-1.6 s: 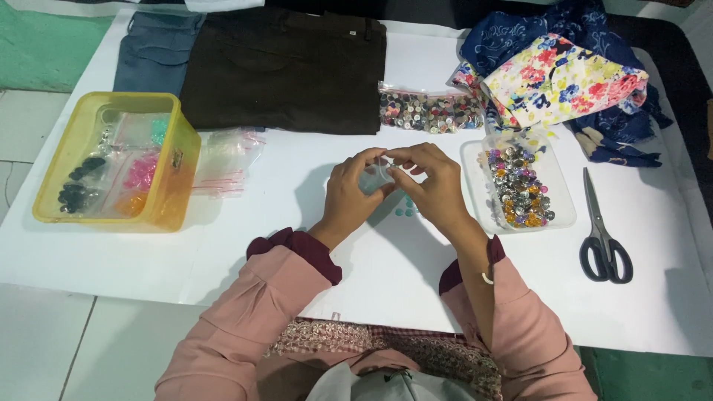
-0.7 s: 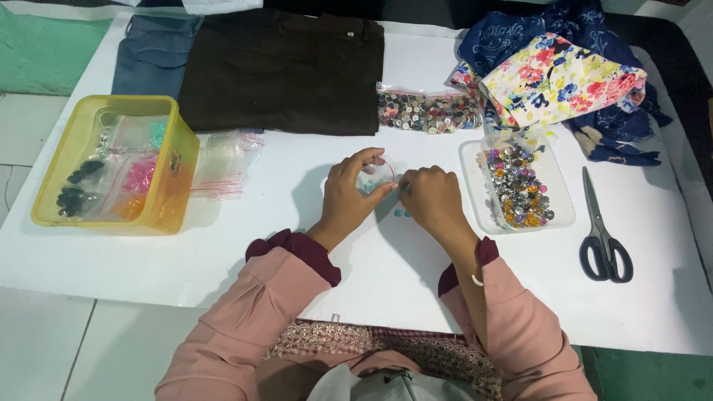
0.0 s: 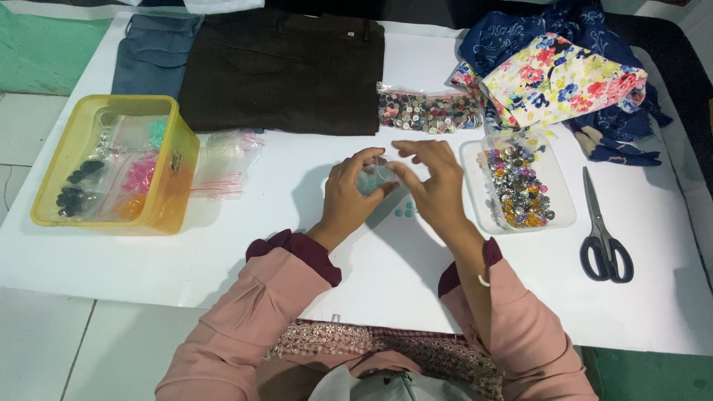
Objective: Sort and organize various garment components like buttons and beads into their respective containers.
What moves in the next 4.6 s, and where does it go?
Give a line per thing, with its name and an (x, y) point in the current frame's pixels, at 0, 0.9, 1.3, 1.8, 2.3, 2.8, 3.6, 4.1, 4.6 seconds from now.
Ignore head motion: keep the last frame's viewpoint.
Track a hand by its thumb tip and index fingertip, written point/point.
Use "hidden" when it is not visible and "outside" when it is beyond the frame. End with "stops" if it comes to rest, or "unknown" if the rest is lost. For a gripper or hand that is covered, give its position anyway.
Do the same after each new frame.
teal button: hidden (420, 209) (420, 209) (420, 209) (420, 209) (420, 209) (420, 209) (417, 207) (396, 164)
teal button: hidden (425, 215) (425, 215) (425, 215) (425, 215) (433, 210) (410, 173) hidden hidden
left hand: (392, 185)/(381, 151) (397, 185)/(382, 153) (397, 187)/(383, 153) (397, 189)/(387, 153) (399, 186)/(386, 154) (400, 186)/(385, 154) (401, 186)/(387, 153) (393, 175)/(371, 137) (400, 186)/(383, 145)
right hand: (390, 161)/(395, 144) (440, 194)/(435, 191) (433, 205)/(432, 198) (392, 172)/(395, 161) (427, 222)/(434, 206) (434, 208)/(435, 202) (412, 174)/(413, 165) (422, 211)/(413, 203) (395, 170)/(399, 154)

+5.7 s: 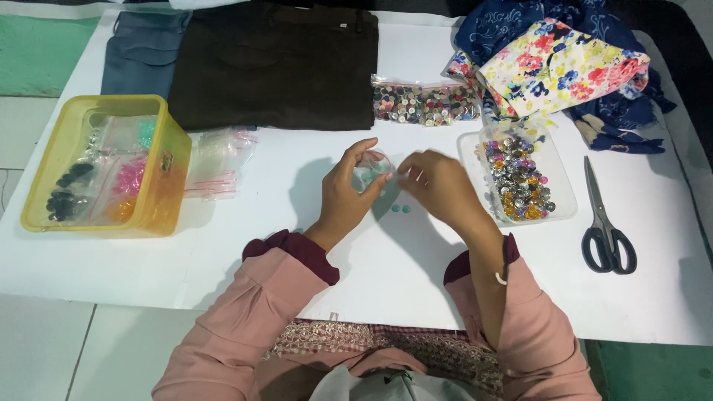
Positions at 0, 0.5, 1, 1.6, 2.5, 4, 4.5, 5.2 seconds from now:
small clear zip bag of teal buttons: (371, 174) (372, 172) (374, 175) (376, 182) (264, 206) (143, 141) (133, 135) (133, 135)
left hand: (388, 175)/(375, 141) (389, 176)/(374, 140) (392, 181)/(382, 145) (381, 168)/(384, 159) (226, 201)/(224, 196) (83, 137)/(86, 122) (328, 140)/(334, 121) (488, 166)/(498, 160)
right hand: (405, 183)/(401, 172) (405, 203)/(398, 200) (383, 164)/(387, 152) (386, 166)/(387, 143) (238, 208)/(237, 192) (137, 130)/(131, 123) (343, 171)/(338, 155) (539, 167)/(532, 158)

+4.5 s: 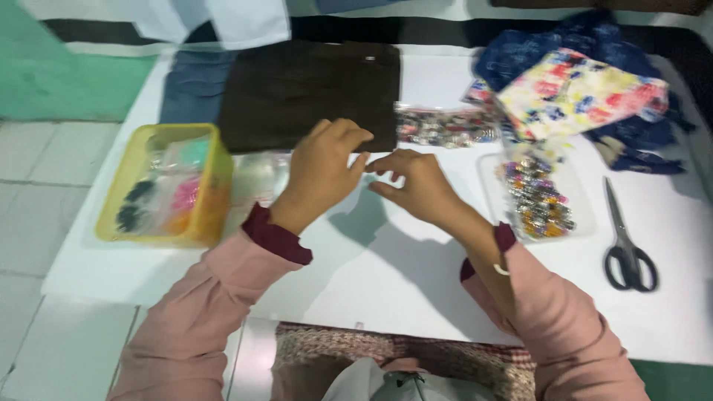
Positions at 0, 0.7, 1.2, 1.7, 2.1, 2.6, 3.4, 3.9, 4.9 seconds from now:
left hand: (361, 156)/(367, 140) (510, 181)/(519, 176) (507, 173)/(512, 170) (516, 172)/(515, 175) (510, 167)/(523, 167) (506, 171)/(510, 175) (516, 160)/(530, 155) (509, 162)/(518, 165) (518, 176)/(524, 173)
right hand: (373, 184)/(369, 170) (560, 182)/(553, 174) (552, 183)/(549, 176) (542, 185)/(541, 178) (548, 186)/(545, 180) (561, 171)/(565, 167) (557, 172)/(561, 168) (552, 174)/(555, 170) (551, 176)/(554, 170)

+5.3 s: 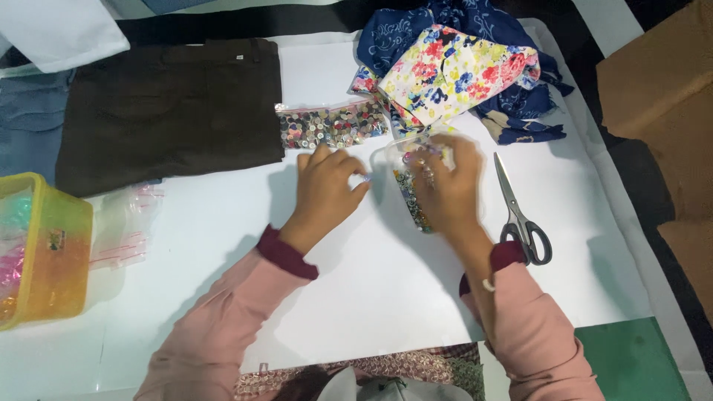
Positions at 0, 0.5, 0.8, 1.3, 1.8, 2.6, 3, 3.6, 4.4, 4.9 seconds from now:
purple button: (367, 177) (318, 207) hidden hidden hidden (321, 211) stops
purple button: hidden hidden hidden hidden hidden (337, 171) (317, 223) hidden hidden hidden
left hand: (363, 186)/(362, 177) (315, 214)/(314, 206) (331, 209)/(330, 188) (409, 165)/(412, 163) (410, 148)/(408, 165) (332, 176)/(329, 174) (312, 226)/(313, 225) (354, 212)/(351, 200) (403, 182)/(409, 186) (402, 179)/(407, 182)
right hand: (417, 156)/(422, 156) (340, 211)/(339, 203) (371, 183)/(367, 173) (448, 155)/(446, 149) (443, 158)/(443, 154) (416, 151)/(419, 149) (343, 215)/(341, 210) (441, 152)/(439, 151) (452, 174)/(449, 169) (446, 175)/(447, 170)

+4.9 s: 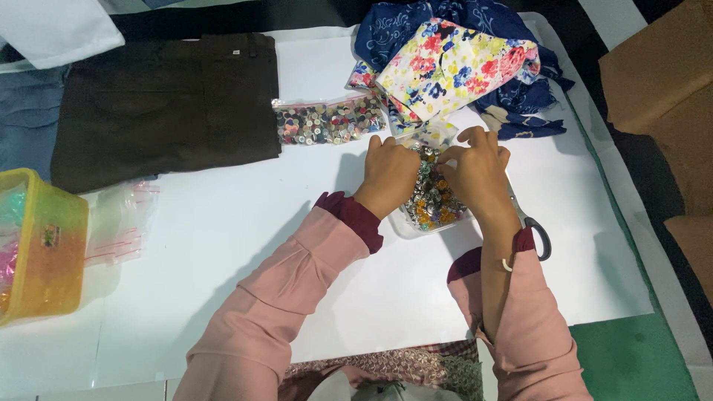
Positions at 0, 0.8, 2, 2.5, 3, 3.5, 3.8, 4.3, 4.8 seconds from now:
purple button: hidden (344, 180) (323, 227) hidden hidden hidden hidden hidden hidden
purple button: hidden hidden hidden hidden hidden hidden hidden (421, 180) (349, 190)
left hand: (399, 174)/(405, 178) (339, 186)/(347, 175) (417, 210)/(422, 201) (422, 199)/(424, 194) (415, 189)/(422, 182) (426, 203)/(427, 201) (425, 198)/(427, 193) (416, 184)/(419, 176) (348, 194)/(347, 186)
right hand: (444, 171)/(445, 166) (399, 162)/(397, 157) (454, 182)/(454, 173) (451, 182)/(448, 176) (452, 170)/(449, 167) (445, 181)/(440, 175) (448, 174)/(445, 167) (449, 152)/(449, 146) (387, 175)/(387, 173)

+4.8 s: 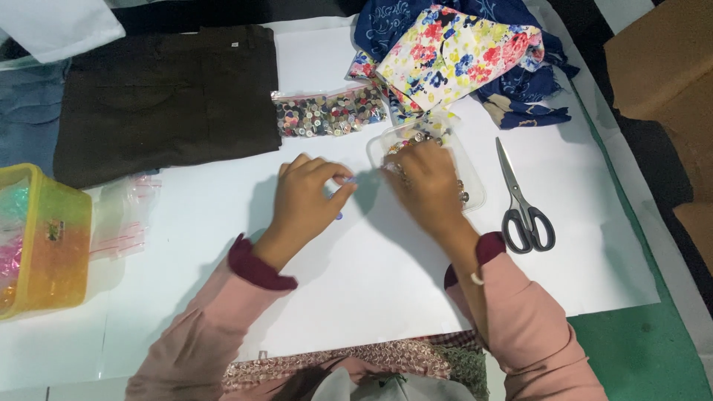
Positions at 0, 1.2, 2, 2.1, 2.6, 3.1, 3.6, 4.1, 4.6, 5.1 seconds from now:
purple button: (351, 180) hidden hidden hidden hidden hidden hidden (320, 226) stops
left hand: (350, 184)/(349, 176) (413, 184)/(419, 171) (423, 216)/(420, 206) (419, 202)/(419, 196) (425, 214)/(424, 206) (434, 209)/(421, 217) (415, 182)/(420, 175) (252, 200)/(255, 192) (119, 244)/(94, 220) (107, 263)/(80, 234)
right hand: (389, 164)/(389, 162) (442, 198)/(431, 178) (444, 207)/(438, 193) (445, 195)/(436, 186) (436, 211)/(436, 199) (453, 192)/(446, 180) (448, 166)/(438, 155) (446, 131)/(433, 123) (202, 241)/(195, 239) (122, 251)/(110, 244)

